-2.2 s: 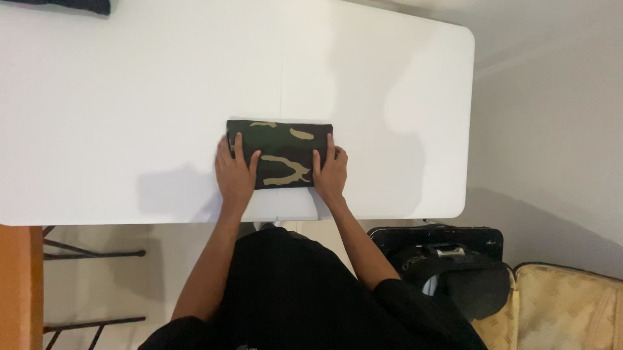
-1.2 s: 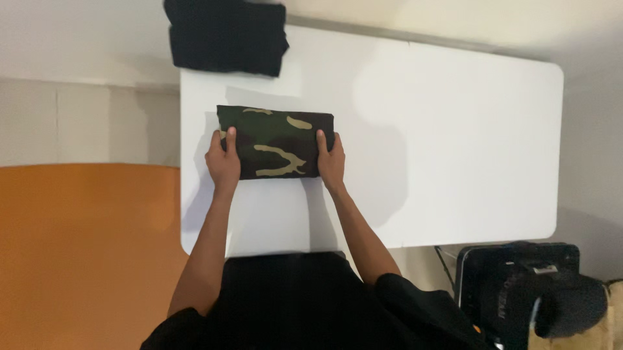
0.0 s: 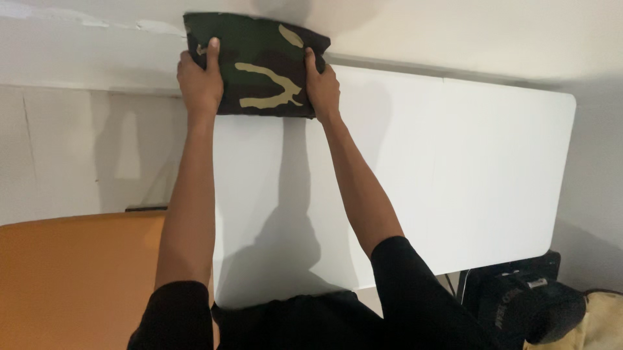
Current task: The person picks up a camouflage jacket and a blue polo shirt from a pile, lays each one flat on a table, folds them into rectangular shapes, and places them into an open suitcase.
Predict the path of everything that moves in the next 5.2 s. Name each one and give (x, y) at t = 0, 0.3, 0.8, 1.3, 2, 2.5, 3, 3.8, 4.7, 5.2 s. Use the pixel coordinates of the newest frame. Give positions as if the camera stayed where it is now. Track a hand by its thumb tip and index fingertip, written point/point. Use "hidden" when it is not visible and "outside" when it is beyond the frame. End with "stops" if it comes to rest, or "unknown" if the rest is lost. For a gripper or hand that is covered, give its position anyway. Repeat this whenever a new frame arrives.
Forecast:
folded camouflage jacket: (259, 68) (260, 68) (268, 110) (295, 161) (341, 234) (361, 265) (376, 318) outside outside outside
left hand: (216, 36)/(200, 53) (217, 41)/(213, 69) (226, 90)/(226, 109) (254, 147)/(254, 163) (312, 231)/(294, 227) (334, 263)/(318, 260) (351, 319)/(338, 302) outside/(391, 340) outside outside
right hand: (308, 50)/(313, 71) (307, 52)/(306, 86) (313, 87)/(308, 111) (335, 139)/(326, 154) (377, 211)/(362, 216) (395, 246)/(381, 248) (409, 296)/(393, 292) (470, 349)/(448, 337) outside outside

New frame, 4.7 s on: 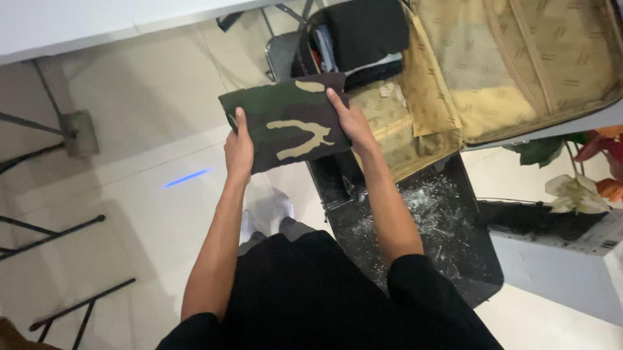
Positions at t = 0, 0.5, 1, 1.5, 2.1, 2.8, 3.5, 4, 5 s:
folded camouflage jacket: (288, 122) (360, 92) (390, 93) (364, 107) (366, 101) (373, 96) (372, 96) (378, 98) (378, 98)
left hand: (239, 110)/(248, 125) (325, 82)/(318, 95) (360, 78)/(341, 96) (330, 108)/(333, 112) (332, 102)/(319, 106) (376, 94)/(358, 81) (376, 95)/(359, 80) (367, 95)/(356, 77) (111, 282)/(80, 283)
right hand: (331, 90)/(327, 97) (405, 66)/(392, 83) (428, 73)/(421, 80) (395, 88)/(392, 89) (395, 79)/(399, 81) (382, 83)/(391, 72) (388, 83)/(390, 72) (379, 92)/(386, 76) (117, 257)/(94, 238)

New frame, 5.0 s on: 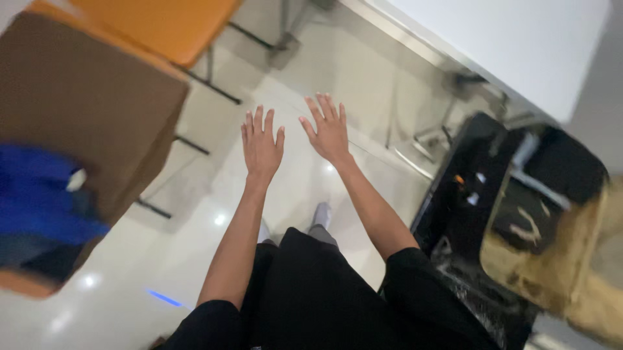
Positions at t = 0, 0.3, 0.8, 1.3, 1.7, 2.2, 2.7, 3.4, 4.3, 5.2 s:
blue polo shirt: (41, 194) (41, 194) (41, 194) (41, 194) (47, 185) (80, 185) (74, 176) (150, 82) (329, 18) outside
left hand: (282, 129)/(271, 111) (183, 142)/(162, 129) (84, 179)/(57, 179) (9, 224)/outside outside outside outside (71, 72)/(23, 49) outside outside
right hand: (302, 121)/(308, 98) (208, 135)/(203, 111) (111, 158)/(89, 138) (34, 185)/(2, 163) outside (2, 167)/outside outside (126, 26)/(128, 20) outside outside

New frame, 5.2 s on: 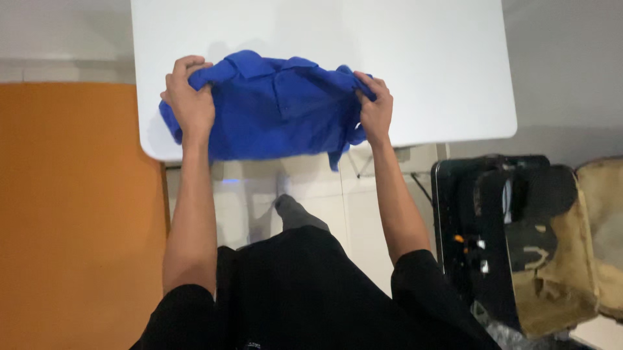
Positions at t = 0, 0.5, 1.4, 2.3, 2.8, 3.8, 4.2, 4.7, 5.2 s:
blue polo shirt: (273, 109) (291, 73) (287, 78) (283, 52) (283, 55) (280, 62) stops
left hand: (209, 83)/(201, 62) (223, 24)/(226, 3) outside outside outside (291, 110)/(275, 92) (259, 133)/(247, 113) (253, 147)/(239, 128) (258, 149)/(235, 132)
right hand: (356, 92)/(355, 74) (380, 28)/(372, 6) (300, 38)/(315, 18) (298, 0)/outside outside (303, 118)/(312, 94) (332, 134)/(337, 113) (304, 149)/(313, 127) (325, 159)/(336, 138)

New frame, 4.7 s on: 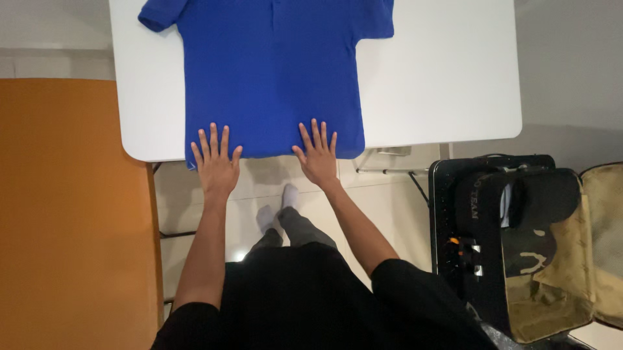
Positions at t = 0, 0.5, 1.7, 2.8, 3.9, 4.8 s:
left hand: (239, 148)/(224, 127) (245, 149)/(220, 131) (343, 62)/(334, 41) (359, 6)/outside (342, 15)/outside (332, 100)/(320, 82)
right hand: (294, 148)/(303, 125) (316, 158)/(328, 136) (370, 49)/(368, 48) (368, 7)/outside (377, 14)/outside (335, 97)/(342, 72)

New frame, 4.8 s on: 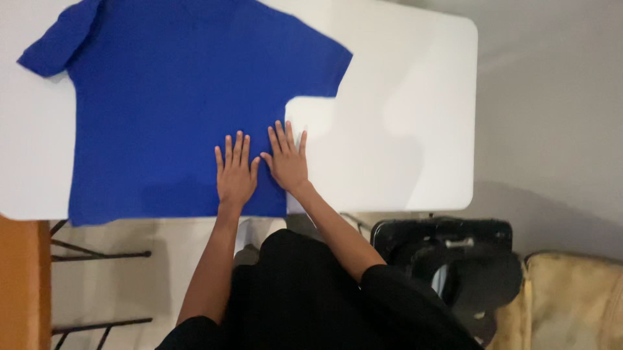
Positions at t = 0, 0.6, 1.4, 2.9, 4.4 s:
left hand: (257, 158)/(246, 136) (222, 216)/(209, 192) (164, 195)/(148, 174) (30, 28)/(27, 15) (75, 12)/outside
right hand: (262, 154)/(272, 128) (245, 216)/(256, 191) (201, 209)/(214, 181) (93, 66)/(102, 32) (101, 14)/outside

